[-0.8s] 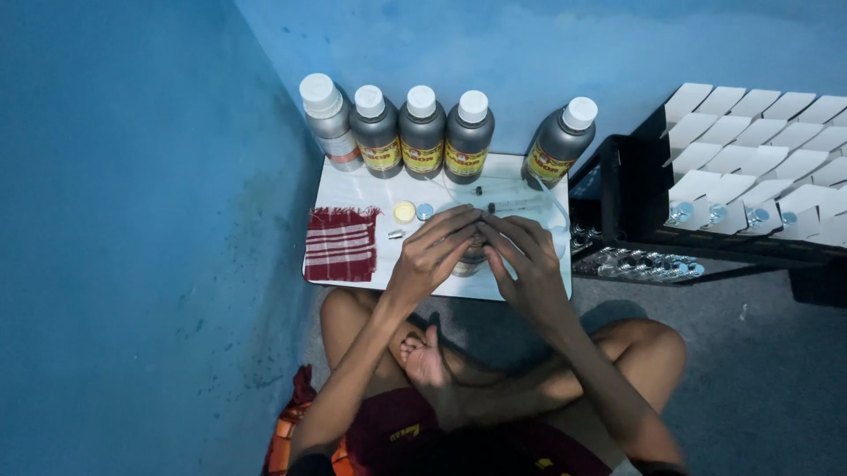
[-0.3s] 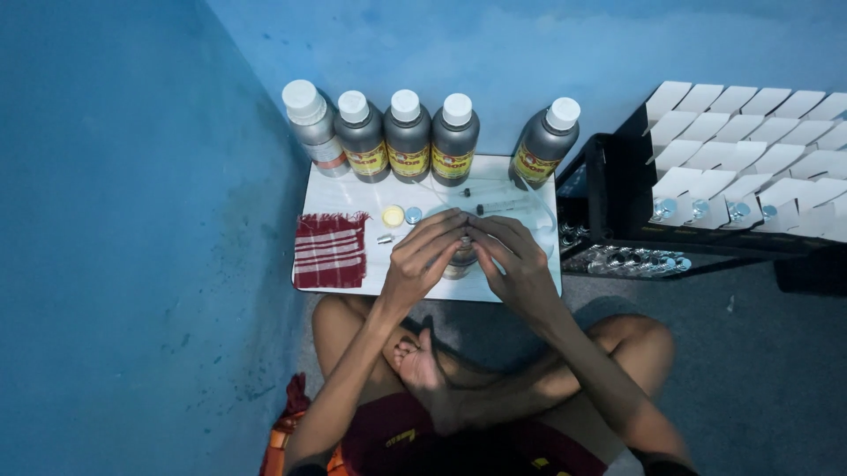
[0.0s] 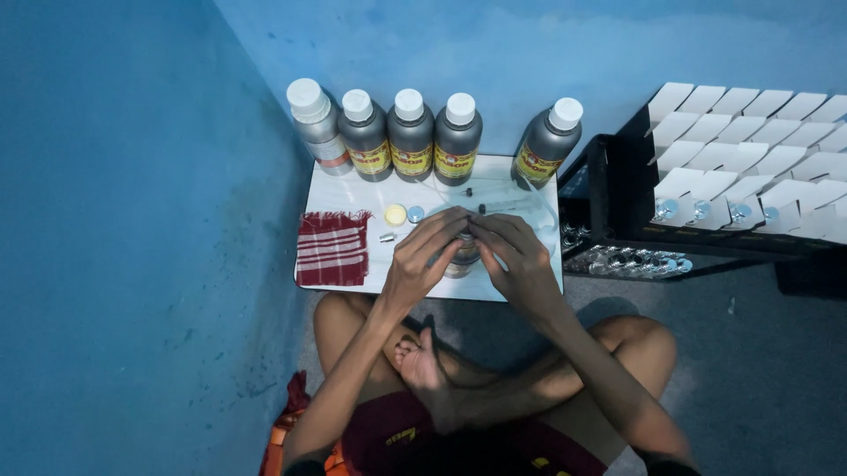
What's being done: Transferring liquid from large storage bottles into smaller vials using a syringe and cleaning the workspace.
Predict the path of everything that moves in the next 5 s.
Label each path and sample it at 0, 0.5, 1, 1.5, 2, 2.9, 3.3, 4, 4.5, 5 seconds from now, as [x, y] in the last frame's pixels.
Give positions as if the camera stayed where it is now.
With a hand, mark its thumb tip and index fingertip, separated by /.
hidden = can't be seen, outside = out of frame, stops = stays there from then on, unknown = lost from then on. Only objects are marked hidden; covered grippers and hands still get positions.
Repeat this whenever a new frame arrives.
white screw cap with yellow liner: [396, 214] [396, 214] [396, 214] [394, 214] [383, 206] [470, 228] [461, 228] stops
left hand: [465, 236]/[471, 219] [407, 214]/[408, 191] [386, 212]/[379, 186] [397, 225]/[405, 199] [391, 218]/[390, 190] [478, 243]/[452, 222] [490, 248]/[455, 195] stops
right hand: [478, 239]/[470, 226] [491, 252]/[491, 231] [459, 238]/[449, 215] [464, 237]/[461, 218] [460, 239]/[457, 217] [488, 239]/[458, 209] [484, 238]/[449, 217] [487, 235]/[445, 225] [470, 234]/[464, 215] [449, 230]/[468, 202]

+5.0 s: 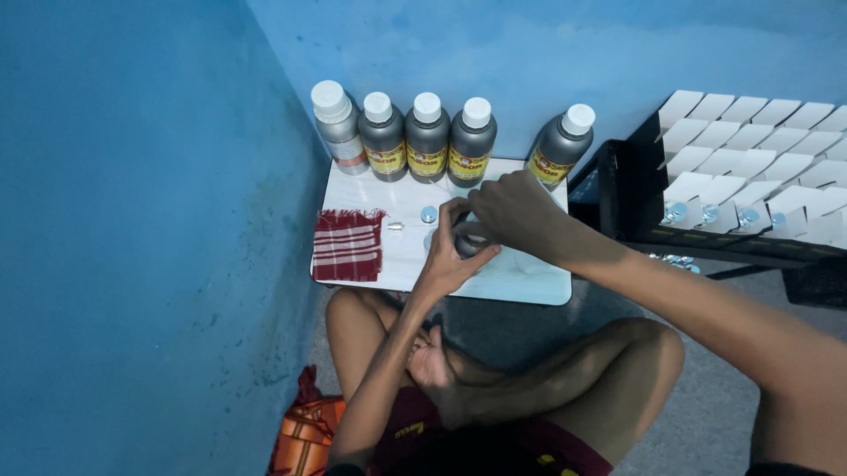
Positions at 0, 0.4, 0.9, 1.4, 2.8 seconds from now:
right hand: [464, 233]/[483, 206] [461, 230]/[480, 208] [462, 237]/[476, 208] [465, 244]/[469, 208] [451, 228]/[469, 221]

